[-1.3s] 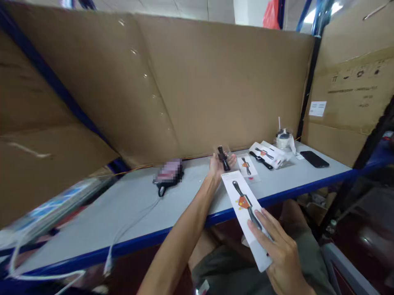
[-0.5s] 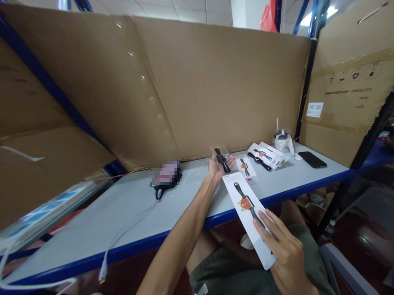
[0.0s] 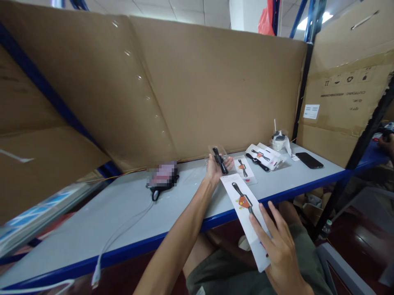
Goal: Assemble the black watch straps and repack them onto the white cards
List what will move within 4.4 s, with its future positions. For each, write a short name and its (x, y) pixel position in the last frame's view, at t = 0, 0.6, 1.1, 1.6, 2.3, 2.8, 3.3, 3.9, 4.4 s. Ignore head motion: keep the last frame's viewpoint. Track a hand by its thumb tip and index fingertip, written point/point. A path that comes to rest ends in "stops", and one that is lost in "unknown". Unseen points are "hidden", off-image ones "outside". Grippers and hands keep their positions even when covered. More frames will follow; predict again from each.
white printed backing card: (247, 216) (235, 195) (226, 161) (223, 161) (255, 163) (255, 165) (261, 167) stops
clear plastic blister shell: hidden hidden hidden hidden hidden hidden hidden (208, 165) (207, 174)
left hand: (210, 154)/(221, 155) (213, 154)/(224, 156) (217, 154)/(231, 153) (212, 155)/(228, 152) (188, 141)/(190, 140) (169, 157)/(168, 156) (191, 148)/(187, 140) (213, 166)/(207, 161) (211, 167)/(210, 163)
right hand: (265, 237)/(249, 216) (251, 217)/(235, 197) (235, 174)/(230, 157) (246, 173)/(245, 169) (260, 170)/(258, 171) (260, 170)/(258, 172) (263, 171)/(260, 176) stops

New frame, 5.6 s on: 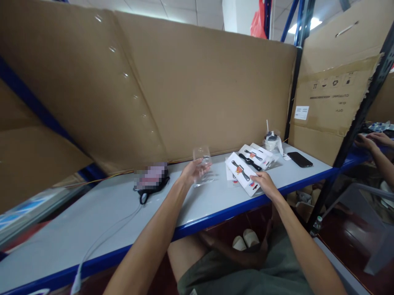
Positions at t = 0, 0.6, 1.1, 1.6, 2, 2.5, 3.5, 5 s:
white printed backing card: (243, 173) (258, 149) (248, 157) (247, 156) (245, 157) stops
white printed backing card: (230, 175) (230, 175) (230, 175) (230, 175) (230, 175) (230, 175) (230, 175) (255, 199)
black strap piece: (250, 161) (250, 161) (250, 161) (250, 161) (239, 158) (237, 161) (204, 159) (201, 166)
left hand: (203, 162)/(204, 159) (203, 161)/(205, 158) (203, 162)/(206, 159) (201, 159)/(205, 158) (192, 153)/(203, 153) (193, 155)/(205, 154) (203, 157)/(212, 155) (196, 157)/(206, 157)
right hand: (251, 176)/(251, 182) (268, 155)/(267, 159) (256, 159)/(257, 162) (255, 158)/(257, 159) (246, 169)/(249, 169) (245, 172)/(245, 174) (203, 174)/(209, 174) (274, 214)/(271, 207)

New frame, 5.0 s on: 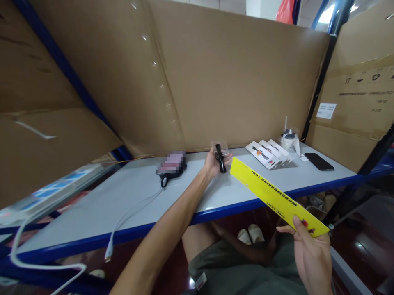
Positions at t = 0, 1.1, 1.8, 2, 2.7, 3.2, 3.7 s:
white printed backing card: (277, 199) (250, 208) (252, 204) (252, 203) (254, 202) (237, 185) (225, 173)
black strap piece: (220, 158) (220, 158) (220, 159) (219, 159) (217, 158) (214, 154) (209, 148)
clear plastic blister shell: (221, 156) (220, 156) (220, 156) (219, 156) (216, 156) (214, 151) (211, 147)
left hand: (212, 149)/(222, 150) (211, 150)/(220, 150) (210, 152)/(219, 152) (209, 152)/(218, 152) (205, 150)/(215, 152) (206, 150)/(217, 152) (207, 146)/(214, 147)
right hand: (294, 217)/(290, 209) (277, 240)/(256, 220) (287, 239)/(263, 210) (286, 235)/(264, 208) (284, 235)/(264, 208) (249, 206)/(237, 192) (231, 194)/(221, 184)

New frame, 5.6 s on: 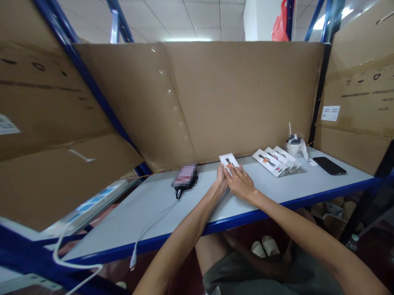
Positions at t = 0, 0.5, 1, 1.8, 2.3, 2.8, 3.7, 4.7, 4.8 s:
white printed backing card: (270, 162) (270, 162) (270, 162) (270, 162) (270, 162) (270, 162) (224, 174) (211, 180) (211, 180)
white printed backing card: (230, 165) (220, 164) (233, 170) (260, 166) (260, 166) (260, 166) (210, 181) (198, 186) (198, 186)
white carded strap pack: (280, 159) (280, 159) (280, 159) (280, 159) (280, 159) (280, 159) (234, 174) (226, 174) (226, 174)
white printed backing card: (288, 156) (288, 156) (288, 156) (288, 156) (286, 163) (269, 165) (241, 169) (272, 175) (271, 173)
right hand: (231, 182)/(224, 169) (219, 173)/(207, 166) (237, 171)/(238, 181) (283, 148)/(282, 154) (259, 141)/(258, 154) unknown

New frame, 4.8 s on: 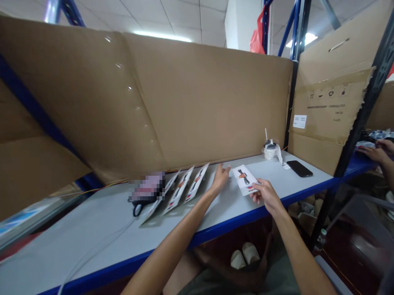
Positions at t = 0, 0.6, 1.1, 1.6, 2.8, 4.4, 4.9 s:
white printed backing card: (245, 179) (230, 177) (228, 178) (229, 178) (229, 174) (247, 233) (350, 197)
left hand: (230, 166)/(228, 165) (219, 164)/(236, 168) (219, 166)/(233, 166) (218, 164)/(234, 165) (220, 166)/(232, 165) (213, 170)/(225, 167) (213, 171)/(224, 168)
right hand: (249, 185)/(248, 185) (235, 191)/(235, 181) (235, 195)/(236, 182) (239, 198)/(237, 187) (239, 190)/(236, 187) (279, 242)/(274, 245) (352, 228)/(349, 239)

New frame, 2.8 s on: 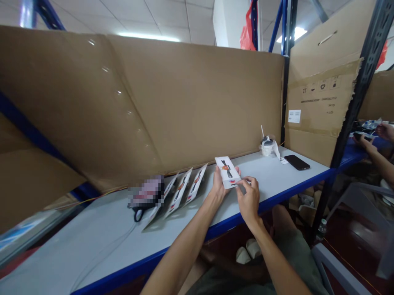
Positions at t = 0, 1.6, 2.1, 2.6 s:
white printed backing card: (228, 172) (250, 226) (345, 185) (297, 181)
left hand: (218, 165)/(231, 163) (212, 169)/(224, 166) stops
right hand: (239, 187)/(235, 185) (280, 232)/(276, 236) (348, 213)/(346, 223) (311, 235)/(318, 248)

